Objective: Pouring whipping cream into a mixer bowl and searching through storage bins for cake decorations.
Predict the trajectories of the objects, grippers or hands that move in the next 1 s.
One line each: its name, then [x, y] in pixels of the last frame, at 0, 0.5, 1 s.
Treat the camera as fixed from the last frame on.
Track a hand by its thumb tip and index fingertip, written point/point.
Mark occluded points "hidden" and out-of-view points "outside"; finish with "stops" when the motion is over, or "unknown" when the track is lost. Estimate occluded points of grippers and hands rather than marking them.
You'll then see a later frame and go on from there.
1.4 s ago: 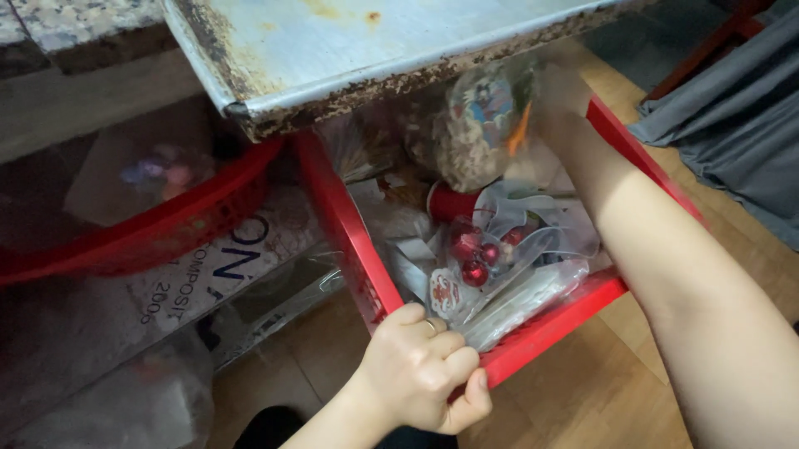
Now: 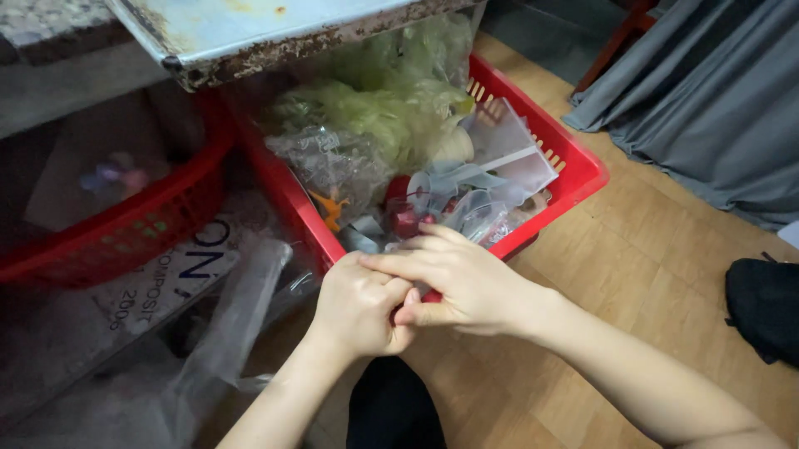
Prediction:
red rectangular plastic basket: [418, 181] [426, 197] [398, 193]
left hand: [411, 299]/[400, 302] [387, 231]/[374, 246] outside
right hand: [400, 334]/[368, 265] [398, 242]/[407, 239] [357, 210]/[360, 194]

